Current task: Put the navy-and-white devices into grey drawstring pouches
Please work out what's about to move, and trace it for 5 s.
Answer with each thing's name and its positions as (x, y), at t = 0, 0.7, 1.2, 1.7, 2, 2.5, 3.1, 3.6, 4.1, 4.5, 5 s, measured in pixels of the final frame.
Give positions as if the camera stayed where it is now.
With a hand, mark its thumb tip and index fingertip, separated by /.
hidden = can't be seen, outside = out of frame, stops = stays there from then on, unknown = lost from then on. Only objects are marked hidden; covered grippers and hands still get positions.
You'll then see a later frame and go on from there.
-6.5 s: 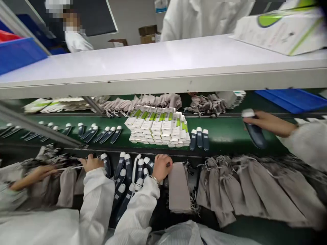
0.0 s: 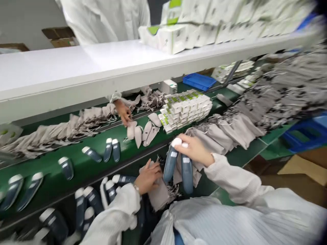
navy-and-white device: (171, 161) (188, 160) (191, 156) (172, 175) (171, 181) (155, 162) hidden hidden hidden hidden hidden
navy-and-white device: (186, 170) (201, 171) (205, 169) (185, 181) (180, 183) (172, 182) stops
grey drawstring pouch: (157, 191) (157, 189) (148, 179) (160, 190) (160, 191) (159, 195) (154, 146) (166, 119) (183, 109) stops
navy-and-white device: hidden hidden hidden hidden (208, 164) (182, 146) (191, 143) (171, 155) (166, 155) (162, 154) hidden
grey drawstring pouch: hidden hidden hidden hidden hidden hidden (157, 190) (159, 191) (158, 193) (163, 200) (155, 198)
left hand: (158, 185)/(165, 177) (153, 182)/(159, 185) (147, 176)/(147, 169) (150, 176)/(152, 171) (150, 174)/(151, 173) (154, 176)/(150, 178) (133, 169)/(131, 165) (149, 172)/(150, 172) (146, 179)/(147, 181) (159, 179)/(159, 182) (148, 169)/(147, 170)
right hand: (175, 145)/(179, 146) (194, 147)/(195, 148) (197, 144)/(197, 144) (170, 162)/(172, 160) (168, 165)/(170, 162) (148, 149)/(149, 153) (167, 127)/(169, 133) (156, 126)/(157, 129) (167, 200)/(174, 200) (168, 120)/(167, 131) (151, 173)/(144, 156)

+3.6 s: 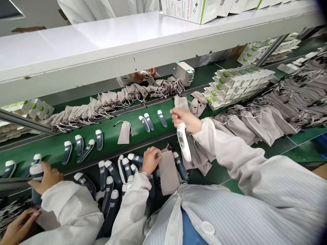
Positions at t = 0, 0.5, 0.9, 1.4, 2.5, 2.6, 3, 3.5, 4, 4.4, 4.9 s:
grey drawstring pouch: (181, 105) (202, 95) stops
navy-and-white device: (184, 142) (179, 140) (175, 139) hidden hidden hidden hidden hidden hidden hidden hidden
grey drawstring pouch: (169, 172) (169, 174) (177, 180) (174, 176) (175, 88) (225, 85) stops
navy-and-white device: (144, 124) (144, 124) (144, 124) (144, 124) (144, 124) (144, 124) (159, 110) (172, 140) (164, 157) hidden hidden
navy-and-white device: (149, 122) (149, 122) (149, 122) (149, 122) (149, 122) (149, 122) (167, 110) (174, 151) (174, 151) (174, 151) (170, 147)
grey drawstring pouch: hidden hidden hidden hidden (167, 169) (166, 168) (165, 167) (167, 173) (162, 174) (177, 118) (197, 102)
left hand: (160, 155)/(161, 155) (157, 160)/(158, 162) (171, 161)/(170, 164) (161, 151)/(160, 152) (158, 157)/(160, 156) (158, 156)/(159, 156) (157, 156)/(157, 159) (158, 159)/(161, 162) (156, 153)/(153, 156) (157, 151)/(157, 147) (160, 158)/(160, 155)
right hand: (171, 111)/(172, 114) (176, 180)/(182, 182) (186, 104)/(183, 117) (164, 154)/(157, 139) (172, 99)/(175, 100) unknown

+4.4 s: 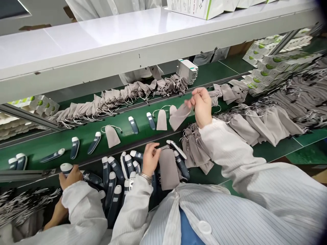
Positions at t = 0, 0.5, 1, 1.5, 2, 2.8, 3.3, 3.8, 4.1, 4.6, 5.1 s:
navy-and-white device: (181, 165) (181, 165) (181, 165) (181, 165) (181, 165) (181, 165) (181, 165) (181, 165) (181, 165) (183, 172) (183, 147)
navy-and-white device: (176, 148) (172, 145) (172, 138) hidden hidden hidden hidden hidden hidden hidden hidden
grey drawstring pouch: (180, 116) (227, 90) stops
grey drawstring pouch: (169, 169) (169, 169) (169, 171) (167, 170) (186, 124) (205, 98) stops
navy-and-white device: (151, 121) (151, 121) (151, 121) (151, 121) (151, 121) (177, 106) (168, 138) (162, 143) hidden hidden hidden
grey drawstring pouch: hidden hidden hidden hidden (168, 168) (167, 167) (166, 174) (163, 170) (167, 132) (186, 107) (186, 107)
left hand: (159, 149)/(159, 144) (162, 156)/(162, 153) (164, 158)/(163, 159) (161, 149)/(157, 151) (158, 148)/(158, 145) (161, 158)/(160, 157) (166, 156)/(162, 157) (163, 147)/(159, 147) (147, 144)/(149, 143) (164, 156)/(165, 156) (164, 160)/(163, 160)
right hand: (191, 98)/(191, 95) (170, 146)/(170, 137) (175, 129)/(177, 122) (164, 147)/(160, 149) (193, 101)/(194, 101) (175, 106)/(176, 107) (167, 143)/(169, 130) (165, 147)/(161, 145) (184, 110)/(184, 111) (179, 162)/(178, 156) (181, 138)/(184, 134)

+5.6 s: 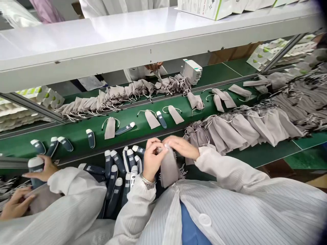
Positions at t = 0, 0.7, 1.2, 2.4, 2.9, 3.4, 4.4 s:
grey drawstring pouch: (169, 167) (202, 90) stops
navy-and-white device: (161, 120) (168, 116) (173, 118) hidden hidden hidden hidden
grey drawstring pouch: hidden (167, 160) (168, 157) (195, 102) stops
navy-and-white device: (125, 129) (125, 129) (125, 129) (125, 129) (128, 102) (173, 86) hidden
grey drawstring pouch: hidden hidden hidden (168, 167) (168, 161) (168, 155) (173, 111)
left hand: (168, 150)/(164, 151) (164, 154)/(167, 155) (164, 154)/(165, 156) (166, 159)/(166, 157) (156, 161)/(161, 158) (162, 151)/(160, 153) (161, 153)/(161, 151)
right hand: (168, 143)/(166, 143) (166, 114)/(168, 109) (170, 115)/(170, 112) (153, 120)/(154, 117) (125, 131)/(126, 126) (138, 126)/(141, 121) (172, 101)/(172, 97)

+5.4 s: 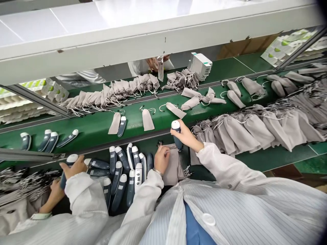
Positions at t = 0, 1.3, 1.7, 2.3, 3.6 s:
navy-and-white device: (177, 135) (171, 145) hidden hidden hidden
grey drawstring pouch: (171, 167) (171, 167) (180, 120) (172, 115) (172, 115)
navy-and-white device: (150, 162) (150, 162) (150, 162) (151, 170) (168, 133)
grey drawstring pouch: hidden hidden (169, 166) (174, 174) (171, 164)
left hand: (168, 153)/(170, 152) (172, 149)/(170, 150) (163, 145)/(163, 143) (167, 152)/(164, 148) (171, 145)/(169, 147)
right hand: (171, 131)/(173, 126) (173, 140)/(171, 141) (186, 104)/(188, 101) (151, 168)/(148, 160) (170, 138)/(167, 125)

